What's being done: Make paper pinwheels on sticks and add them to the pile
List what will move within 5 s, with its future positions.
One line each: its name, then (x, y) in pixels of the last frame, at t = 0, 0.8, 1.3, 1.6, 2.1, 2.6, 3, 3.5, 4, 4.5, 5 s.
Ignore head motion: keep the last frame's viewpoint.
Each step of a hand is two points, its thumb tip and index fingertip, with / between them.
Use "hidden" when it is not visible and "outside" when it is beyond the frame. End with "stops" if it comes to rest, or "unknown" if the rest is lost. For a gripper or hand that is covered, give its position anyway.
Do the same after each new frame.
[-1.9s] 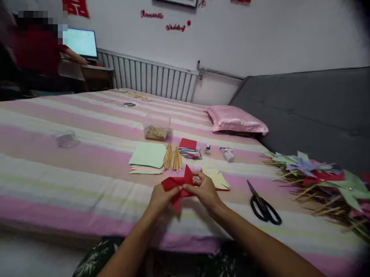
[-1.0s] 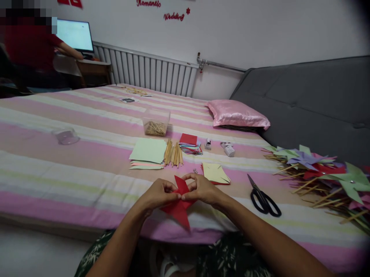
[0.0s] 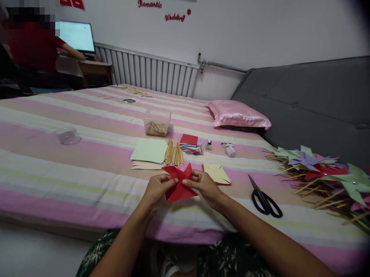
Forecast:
red paper pinwheel: (180, 185) (180, 186) (182, 185) (174, 179) (172, 176) (173, 175) (176, 175) (177, 176) (168, 172) (172, 175) (173, 175)
left hand: (181, 181)/(176, 184) (184, 183)/(182, 184) (183, 182)/(179, 185) (175, 175)/(173, 180) (173, 174)/(170, 179) (177, 174)/(175, 176) (178, 176)/(177, 174) (179, 176)/(178, 175) (170, 171)/(169, 173) (174, 174)/(172, 178) (174, 174)/(173, 178)
right hand: (183, 182)/(181, 176) (183, 182)/(182, 174) (186, 174)/(187, 174) (190, 172)/(190, 164) (176, 192)/(172, 188) (180, 178)/(181, 182) (183, 177)/(183, 182) (183, 178)/(181, 180) (198, 163)/(198, 160) (199, 175)/(194, 174) (196, 174)/(193, 174)

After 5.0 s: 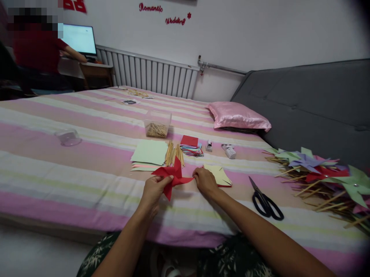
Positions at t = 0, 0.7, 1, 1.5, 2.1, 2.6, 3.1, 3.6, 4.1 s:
red paper pinwheel: (173, 177) (176, 177) (175, 177) (176, 176) (176, 176) (177, 175) (179, 176) (181, 178) (182, 180)
left hand: (175, 176)/(173, 180) (179, 177)/(176, 182) (178, 177)/(176, 181) (181, 179)/(177, 184) (180, 178)/(177, 186) (181, 178)/(180, 181) (182, 179)/(181, 182) (182, 180)/(181, 183) (184, 182)/(183, 180)
right hand: (197, 175)/(193, 176) (187, 175)/(184, 176) (187, 174)/(185, 175) (181, 179)/(179, 181) (182, 178)/(180, 181) (183, 178)/(183, 180) (183, 177)/(189, 170) (182, 178)/(179, 178) (183, 178)/(180, 177)

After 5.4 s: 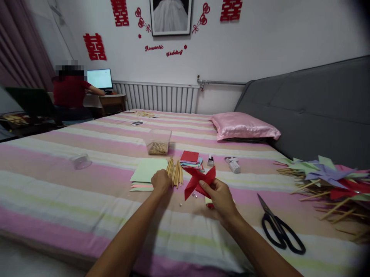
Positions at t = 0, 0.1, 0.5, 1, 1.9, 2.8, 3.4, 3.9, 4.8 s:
red paper pinwheel: (199, 181) (200, 180) (200, 181) (201, 180) (186, 202) (179, 209) stops
wooden stick: hidden hidden hidden hidden (169, 193) (168, 202) (168, 202) (168, 202) (166, 204)
left hand: (168, 177)/(166, 177) (168, 176)/(166, 177) (165, 173)/(165, 174) (166, 174)/(166, 175) (155, 205)/(155, 206) (151, 206)/(153, 208) (151, 205)/(154, 208) (151, 205)/(153, 208) (147, 206)/(150, 208)
right hand: (200, 179)/(200, 181) (200, 179)/(200, 180) (200, 179)/(199, 179) (201, 179)/(200, 179) (189, 200)/(187, 198) (189, 206)/(179, 205) stops

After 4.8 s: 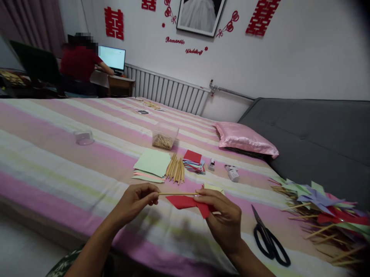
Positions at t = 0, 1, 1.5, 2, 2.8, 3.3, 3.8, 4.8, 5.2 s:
wooden stick: (176, 195) (178, 193) (177, 195) (176, 195) (179, 192) (183, 195) stops
left hand: (159, 193)/(159, 196) (160, 194)/(161, 196) (160, 195)/(160, 198) (160, 195)/(159, 200) (164, 196)/(165, 205) stops

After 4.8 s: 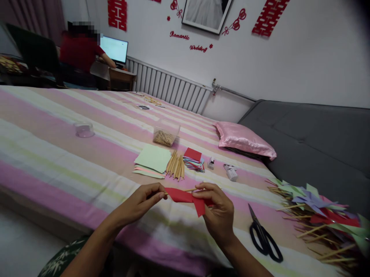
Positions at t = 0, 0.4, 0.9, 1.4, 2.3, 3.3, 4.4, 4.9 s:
red paper pinwheel: (191, 197) (191, 197) (192, 197) (191, 197) (192, 197) (191, 198) (190, 177) (191, 174)
wooden stick: (186, 192) (186, 192) (185, 191) (184, 190) (185, 191) (171, 195) (175, 187) (175, 188)
left hand: (166, 193)/(165, 201) (166, 192)/(165, 200) (165, 192)/(166, 200) (165, 191)/(165, 199) (165, 191)/(166, 199) (167, 195)/(168, 202) (170, 190)/(169, 198) (173, 190)/(173, 196)
right hand: (199, 198)/(194, 196) (198, 198)/(194, 196) (198, 197)/(194, 196) (198, 198)/(194, 196) (199, 197)/(195, 195) (198, 196)/(197, 197) (194, 188)/(192, 193) (195, 187)/(196, 182)

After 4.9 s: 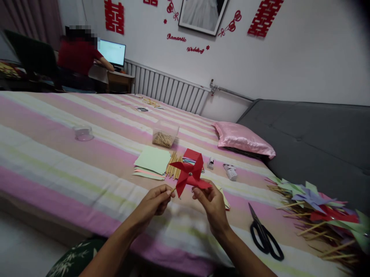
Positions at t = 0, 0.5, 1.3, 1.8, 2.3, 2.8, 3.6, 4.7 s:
red paper pinwheel: (190, 175) (189, 171) (201, 181) (201, 182) (200, 181) (193, 175) (190, 172) (184, 167)
wooden stick: (175, 189) (175, 185) (187, 195) (188, 197) (187, 197) (182, 190) (179, 188) (175, 183)
small silver pin: (190, 174) (189, 171) hidden hidden hidden (193, 175) (190, 172) (184, 167)
left hand: (173, 191)/(173, 197) (172, 188)/(171, 195) (184, 199)/(184, 204) (187, 201)/(187, 205) (187, 201)/(187, 205) (182, 195)/(182, 199) (179, 192)/(180, 197) (175, 188)/(175, 192)
right hand: (195, 188)/(196, 183) (194, 189)/(198, 182) (202, 181)/(201, 182) (201, 182)/(201, 183) (201, 182)/(201, 183) (208, 179)/(204, 178) (207, 178)/(202, 180) (202, 180)/(199, 180)

